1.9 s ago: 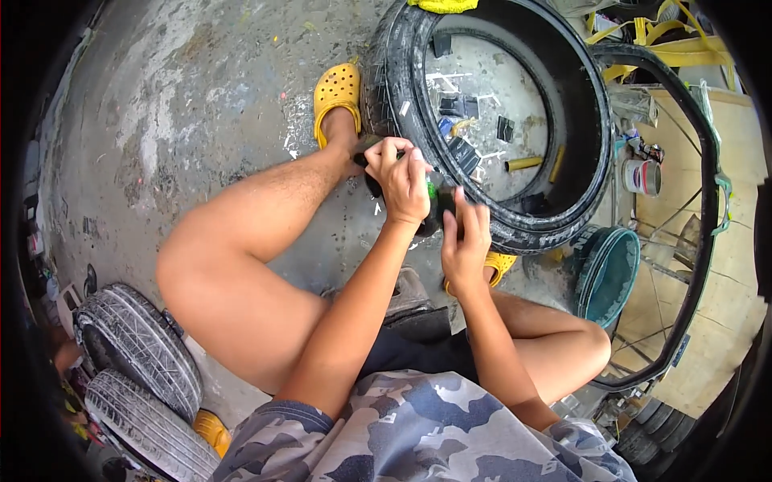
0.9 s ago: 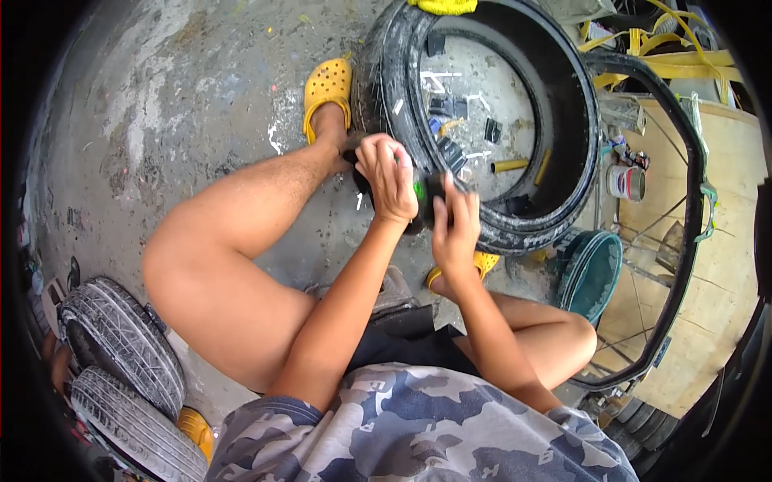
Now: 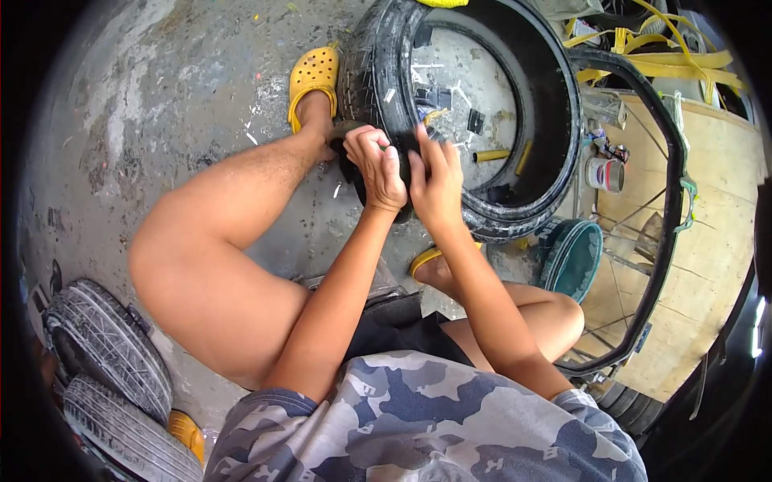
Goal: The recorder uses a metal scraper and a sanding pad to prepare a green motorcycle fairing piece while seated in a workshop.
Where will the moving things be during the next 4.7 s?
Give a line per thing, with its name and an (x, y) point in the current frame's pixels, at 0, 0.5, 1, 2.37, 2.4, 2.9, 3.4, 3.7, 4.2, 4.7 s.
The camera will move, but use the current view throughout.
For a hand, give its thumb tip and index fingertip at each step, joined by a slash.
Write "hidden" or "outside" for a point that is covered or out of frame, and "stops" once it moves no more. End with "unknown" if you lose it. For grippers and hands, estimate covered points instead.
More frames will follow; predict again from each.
black and green fairing piece: (355, 172) (411, 183) (353, 182) (349, 173) (348, 174) (354, 170) (405, 167) (412, 194) (404, 184) (396, 178)
black sandpaper sheet: (409, 151) (429, 161) (423, 170) (419, 121) (433, 131) (412, 130) (476, 158) (472, 193) (464, 197) (461, 208)
wooden sanding block: hidden hidden hidden hidden hidden hidden (480, 200) (473, 235) (457, 238) (449, 240)
left hand: (392, 147)/(383, 140) (401, 147)/(392, 139) (403, 153)/(393, 142) (406, 152)/(395, 141) (405, 152)/(395, 142) (406, 154)/(395, 143) (413, 149)/(394, 136) (419, 161)/(396, 127) (413, 165)/(391, 129) (405, 175)/(384, 134)
right hand: (416, 164)/(420, 136) (433, 153)/(441, 136) (427, 165)/(430, 146) (430, 126)/(435, 114) (437, 130)/(443, 119) (422, 140)/(424, 124) (474, 134)/(479, 127) (478, 169)/(480, 162) (473, 175)/(479, 165) (475, 195)/(485, 180)

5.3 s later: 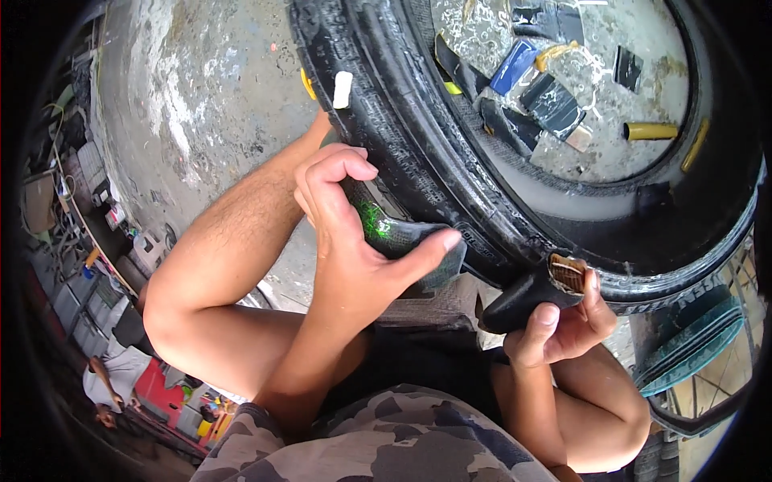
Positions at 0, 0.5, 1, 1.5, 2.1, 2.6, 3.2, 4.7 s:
black and green fairing piece: (396, 235) (414, 242) (400, 219) (404, 225) (436, 231) (443, 181) (539, 287) (553, 315)
black sandpaper sheet: (521, 299) (534, 276) (446, 210) (478, 209) (555, 234) (548, 277) (624, 333) (577, 336)
wooden sanding block: (564, 274) (496, 325) hidden hidden (535, 295) (528, 316) (583, 349) hidden
left hand: (429, 231)/(370, 165) (398, 211)/(369, 164) (353, 199)/(379, 152) (365, 211)/(392, 149) (388, 153)/(377, 134) (405, 90)/(416, 84) (553, 291)/(521, 236) (542, 328)/(543, 305)
right hand: (542, 320)/(590, 280) (563, 265)/(599, 234) (456, 243)/(457, 209) (485, 210)/(494, 175) (566, 200)/(591, 176) (569, 261)/(588, 250) (652, 341)/(658, 320) (571, 350)/(603, 336)

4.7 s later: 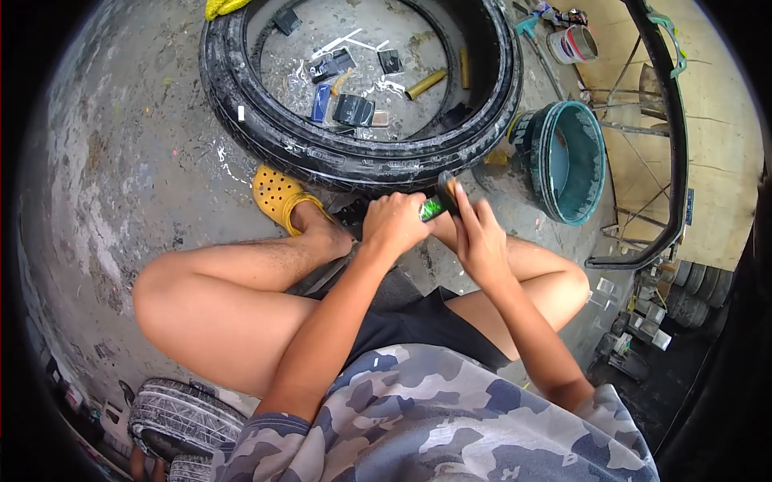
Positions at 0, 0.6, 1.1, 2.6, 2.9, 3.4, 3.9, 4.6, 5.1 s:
black sandpaper sheet: (448, 196) (441, 192) (436, 175) (443, 197) (440, 198) (448, 159) (438, 196) (443, 177) (446, 190)
wooden sanding block: hidden (442, 174) (440, 158) hidden hidden hidden hidden hidden hidden
left hand: (430, 221)/(419, 210) (417, 216)/(410, 202) (418, 215)/(410, 201) (430, 217)/(412, 197) stops
right hand: (459, 213)/(459, 177) (450, 208)/(451, 181) (445, 199)/(447, 167) (441, 189)/(438, 161) (440, 193)/(435, 164) (453, 172)/(454, 151) (440, 196)/(435, 168) (453, 194)/(450, 172) (453, 192)/(451, 168)

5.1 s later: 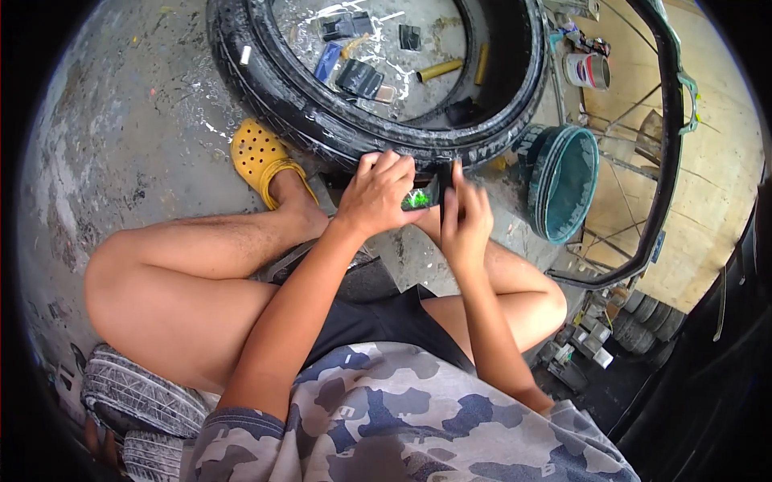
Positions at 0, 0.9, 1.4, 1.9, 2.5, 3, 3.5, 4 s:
black and green fairing piece: (419, 198) (413, 198) (417, 195) (415, 193) (403, 188) (398, 183) (402, 176) (398, 172)
black sandpaper sheet: (445, 187) (438, 213) (449, 205) (450, 199) (434, 195) (421, 193) (430, 198) (432, 198)
left hand: (414, 210)/(405, 181) (417, 208)/(403, 186) (415, 208)/(403, 185) (410, 206)/(395, 187) (402, 204)/(387, 186) (398, 197)/(382, 182) (392, 193)/(374, 178) (388, 190)/(374, 176)
right hand: (452, 191)/(456, 166) (447, 218)/(453, 196) (451, 209)/(459, 191) (456, 202)/(465, 187) (428, 216)/(456, 187) (426, 218)/(453, 188) (428, 211)/(458, 187) (430, 208)/(458, 186)

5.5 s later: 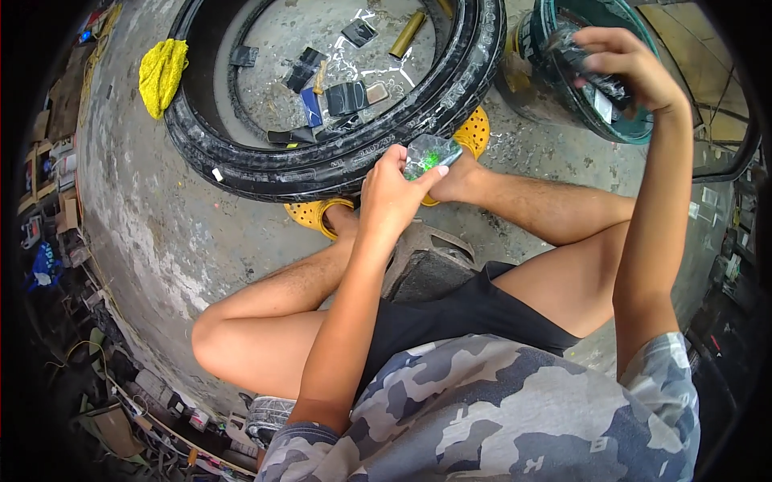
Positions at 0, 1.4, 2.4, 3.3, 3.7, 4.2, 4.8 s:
black and green fairing piece: (429, 158) (432, 184) (431, 180) (427, 183) (431, 180) (433, 170) (421, 178)
black sandpaper sheet: (589, 66) (432, 179) (428, 163) (430, 172) (442, 141) (481, 195) (464, 176)
wooden sanding block: hidden hidden hidden hidden hidden (494, 240) (472, 223)
left hand: (435, 165)/(417, 166) (437, 191)/(422, 182) (438, 184)/(425, 178) (438, 185)/(419, 184) (439, 189)/(421, 182) (425, 153)/(420, 170) (422, 164)/(417, 174)
right hand: (589, 66)/(567, 42) (443, 181)/(419, 150) (437, 167)/(416, 141) (440, 171)/(418, 144) (450, 133)/(440, 105) (472, 164)/(474, 138) (458, 147)/(462, 121)

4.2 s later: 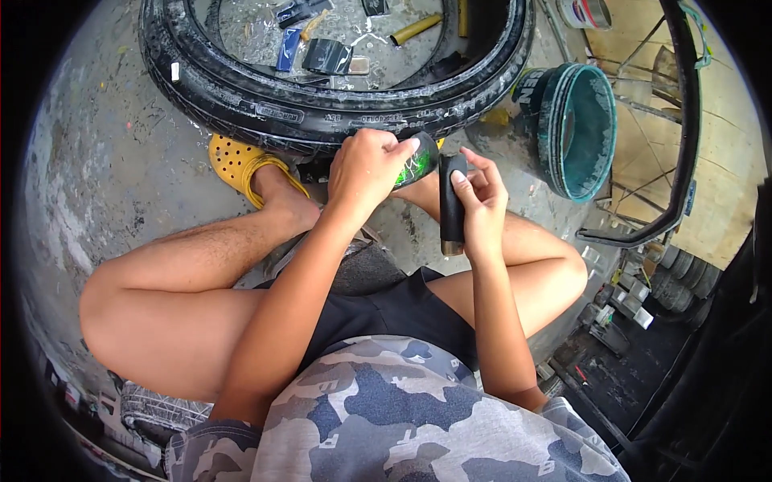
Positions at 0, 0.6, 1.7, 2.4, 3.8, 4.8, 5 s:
black and green fairing piece: (414, 164) (396, 167) (392, 170) (410, 156) (368, 164) stops
black sandpaper sheet: (451, 202) (441, 181) (414, 150) (472, 167) (407, 209) (412, 183) (413, 183)
wooden sanding block: (452, 247) (435, 226) hidden (471, 216) (427, 215) (440, 183) (441, 183)
left hand: (416, 145)/(396, 159) (408, 155)/(393, 161) (396, 188)/(375, 175) (420, 170)/(395, 162) (393, 193)/(390, 188) (417, 195)/(421, 169) (419, 197)/(425, 178)
right hand: (455, 172)/(463, 151) (450, 153)/(459, 132) (421, 163)/(418, 130) (471, 140)/(479, 119) (428, 193)/(447, 163) (436, 176)/(461, 154) (441, 178)/(467, 155)

